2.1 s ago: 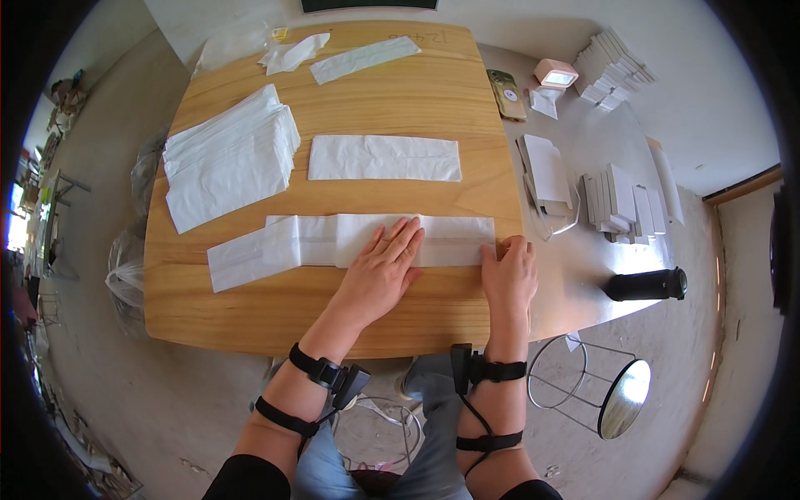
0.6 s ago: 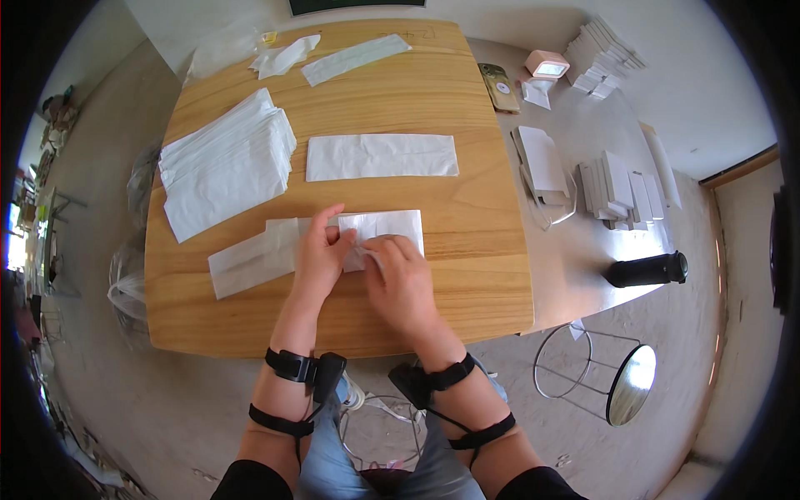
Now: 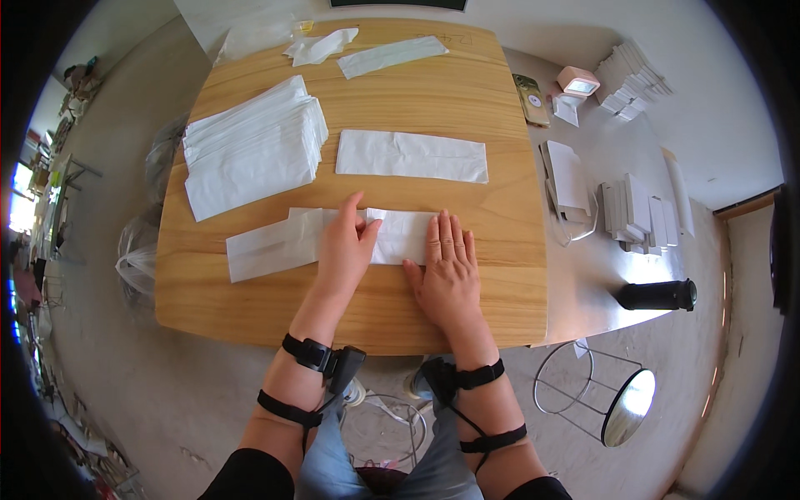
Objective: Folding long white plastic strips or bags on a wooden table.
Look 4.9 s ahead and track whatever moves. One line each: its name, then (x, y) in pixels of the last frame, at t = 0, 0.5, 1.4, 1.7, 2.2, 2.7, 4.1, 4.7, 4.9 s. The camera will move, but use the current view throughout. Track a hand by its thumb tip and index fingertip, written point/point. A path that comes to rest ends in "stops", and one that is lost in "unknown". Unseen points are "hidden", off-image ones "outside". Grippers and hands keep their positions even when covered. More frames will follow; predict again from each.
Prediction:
white plastic strip: (272, 250) (272, 250) (283, 247) (286, 265) (389, 228) (420, 236) hidden (425, 236) (420, 236)
left hand: (377, 223)/(361, 196) (378, 224)/(365, 194) (253, 243)/(244, 245) (296, 236)/(289, 228) (329, 210)/(320, 187) (365, 226)/(353, 196) (336, 249)/(325, 243) (373, 227)/(361, 201) (368, 227)/(357, 202)
right hand: (409, 259)/(438, 219) (408, 260)/(437, 220) (426, 246)/(454, 211) (362, 280)/(384, 229) (447, 239)/(468, 218) (480, 245)/(496, 229) (553, 196)/(560, 183) (495, 245)/(499, 232) (484, 250)/(492, 240)

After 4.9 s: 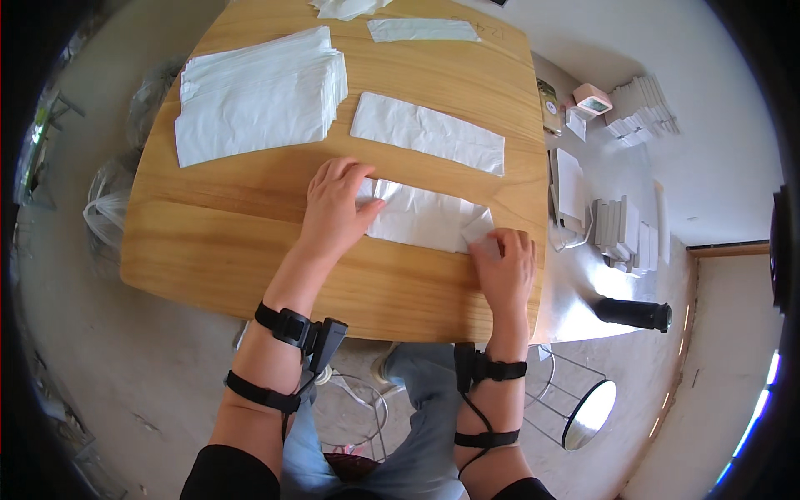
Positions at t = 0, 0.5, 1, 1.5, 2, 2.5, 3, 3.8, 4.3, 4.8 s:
white plastic strip: (428, 217) (445, 223) (441, 223) (499, 239) stops
white plastic strip: (358, 197) (358, 197) (370, 191) (360, 203) (370, 199) (437, 215) (436, 214) (459, 223) stops
left hand: (376, 199)/(369, 170) (373, 201)/(369, 173) (374, 201)/(366, 179) (343, 171)/(343, 168) (329, 156)/(335, 152) (412, 188)/(417, 178) (375, 198)/(377, 182) (394, 209)/(399, 178) (398, 220)/(398, 181) (368, 122)/(363, 112)
right hand: (489, 242)/(499, 234) (511, 239)/(514, 244) (417, 247)/(446, 205) (414, 249)/(444, 206) (414, 249)/(450, 205) (398, 234)/(432, 199) (441, 229)/(470, 209) (436, 229)/(468, 196) (410, 239)/(443, 201) (466, 219)/(477, 204)

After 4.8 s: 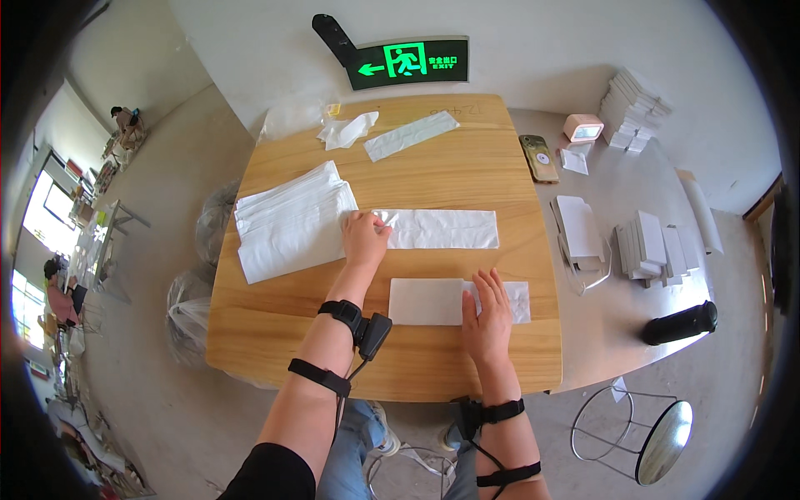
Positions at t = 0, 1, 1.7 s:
white plastic strip: (435, 229) (398, 296) (396, 300)
left hand: (386, 229)/(379, 222) (338, 281)/(332, 266) (339, 291)/(329, 265)
right hand: (469, 293)/(477, 278) (452, 294)/(465, 284) (459, 310)/(480, 290)

